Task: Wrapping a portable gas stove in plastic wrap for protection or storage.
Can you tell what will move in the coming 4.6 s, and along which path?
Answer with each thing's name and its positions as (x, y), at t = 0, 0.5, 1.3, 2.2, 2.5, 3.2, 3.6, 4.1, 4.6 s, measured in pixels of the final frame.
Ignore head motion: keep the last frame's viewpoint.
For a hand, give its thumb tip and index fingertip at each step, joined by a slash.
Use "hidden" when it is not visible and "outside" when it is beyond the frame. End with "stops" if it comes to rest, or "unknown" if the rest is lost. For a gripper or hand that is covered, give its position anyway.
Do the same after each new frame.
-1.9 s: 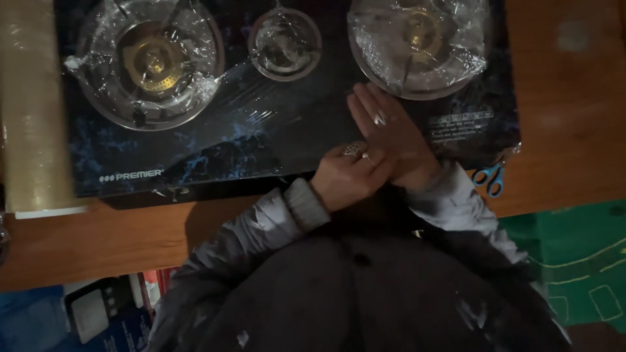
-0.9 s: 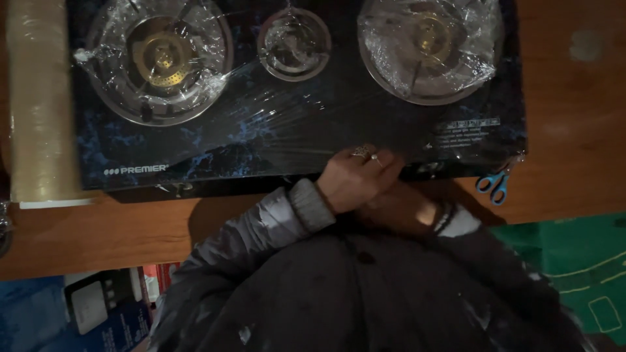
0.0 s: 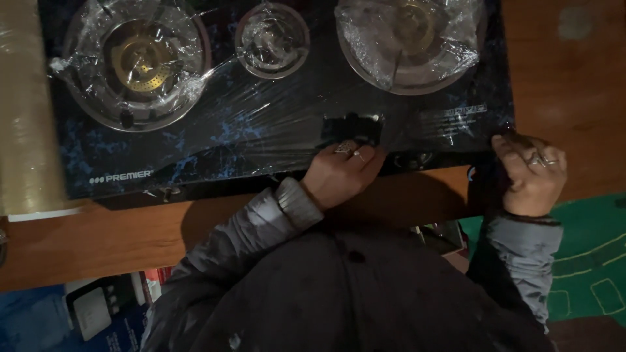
left hand: (370, 164)/(382, 150) (369, 169)/(379, 154) (373, 153)/(361, 115) (359, 146)/(328, 88) (358, 152)/(322, 91) (355, 167)/(317, 96) stops
right hand: (506, 158)/(495, 141) (522, 165)/(521, 153) (521, 164)/(523, 163) (331, 170)/(335, 109) (332, 190)/(337, 120) (431, 164)/(469, 114) (477, 136)/(522, 102) (441, 143)/(462, 93) (454, 97)/(522, 52)

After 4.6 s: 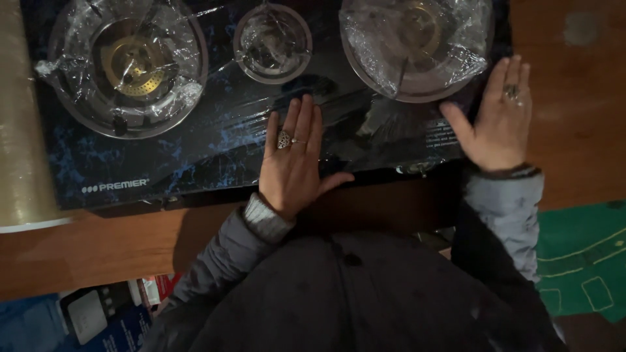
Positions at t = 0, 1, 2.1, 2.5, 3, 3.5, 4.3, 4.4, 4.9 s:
left hand: (352, 178)/(313, 108) (349, 175)/(308, 107) (298, 178)/(298, 164) (296, 179)/(298, 166) (297, 181)/(297, 168) (302, 182)/(300, 168) (305, 190)/(299, 171) (305, 193)/(296, 173) (307, 199)/(289, 180)
right hand: (445, 105)/(506, 61) (352, 186)/(356, 130) (360, 187)/(356, 146) (356, 201)/(345, 162) (351, 192)/(338, 154) (358, 183)/(353, 142) (324, 197)/(319, 157) (323, 197)/(317, 158) (329, 192)/(317, 156)

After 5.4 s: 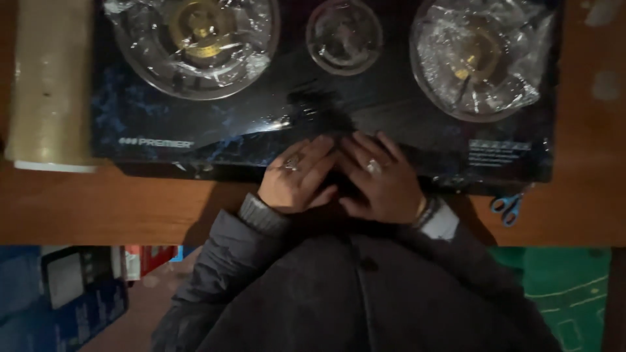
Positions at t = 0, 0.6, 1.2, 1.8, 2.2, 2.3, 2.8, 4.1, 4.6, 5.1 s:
roll of plastic wrap: (54, 64) (54, 64) (54, 64) (54, 64) (54, 64) (54, 64) (165, 51) (181, 40) (181, 31) (180, 19)
left hand: (331, 186)/(330, 156) (308, 192)/(306, 159) (295, 189)/(292, 163) (279, 193)/(272, 168) (270, 196)/(259, 176) (268, 195)/(255, 177) (176, 165)/(123, 130) outside unknown
right hand: (342, 197)/(340, 155) (347, 163)/(376, 115) (375, 157)/(398, 112) (304, 177)/(326, 118) (286, 185)/(309, 118) (280, 185)/(303, 118) (274, 183)/(299, 116) (270, 173)/(293, 116) (268, 166)/(293, 110) (287, 140)/(280, 109)

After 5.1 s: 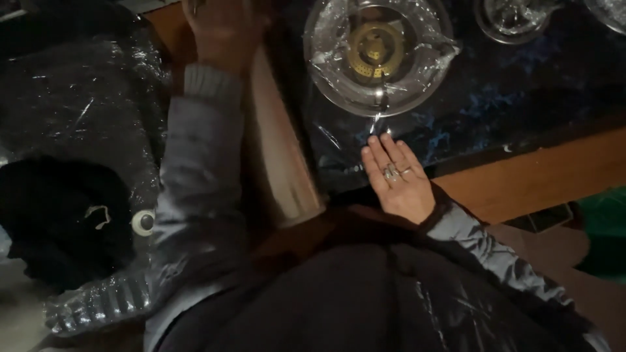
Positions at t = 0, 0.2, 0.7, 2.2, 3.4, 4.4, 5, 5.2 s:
roll of plastic wrap: (269, 93) (255, 89) (256, 122) (243, 129) (243, 129) (253, 143) (250, 138) (254, 135)
left hand: (267, 27)/outside (306, 109)/(268, 44) (318, 206)/(310, 163) (377, 202)/(360, 160) (372, 215)/(342, 158) (321, 236)/(267, 192) (268, 210)/(279, 183) (302, 214)/(285, 181)
right hand: (378, 174)/(367, 148) (372, 169)/(365, 147) (349, 210)/(361, 156) (369, 192)/(376, 147) (407, 169)/(438, 105) (413, 171)/(441, 110) (411, 171)/(440, 111) (406, 185)/(426, 126)

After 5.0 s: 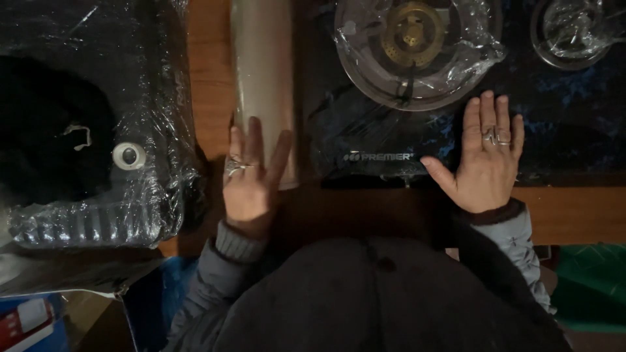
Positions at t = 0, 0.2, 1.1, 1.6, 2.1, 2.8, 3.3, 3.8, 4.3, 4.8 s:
left hand: (264, 156)/(283, 131) (298, 169)/(290, 130) (368, 172)/(336, 106) (386, 139)/(353, 80) (360, 130)/(347, 85) (349, 174)/(345, 125) (358, 179)/(349, 127) (366, 191)/(360, 134) stops
right hand: (423, 157)/(476, 101) (413, 170)/(455, 114) (339, 175)/(348, 115) (348, 181)/(353, 136) (374, 192)/(368, 171) (395, 180)/(390, 169) (414, 177)/(430, 139) (427, 161)/(441, 114) (488, 121)/(513, 85) (571, 124)/(604, 97)

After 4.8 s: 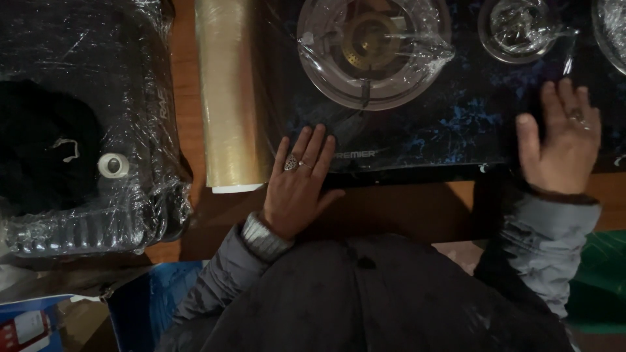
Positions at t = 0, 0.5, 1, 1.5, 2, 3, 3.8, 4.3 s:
right hand: (522, 115)/(550, 90) (456, 143)/(502, 103) (421, 181)/(445, 133) (482, 166)/(524, 136) (421, 174)/(457, 136) (395, 174)/(416, 128) (395, 183)/(412, 141) (358, 202)/(366, 160)

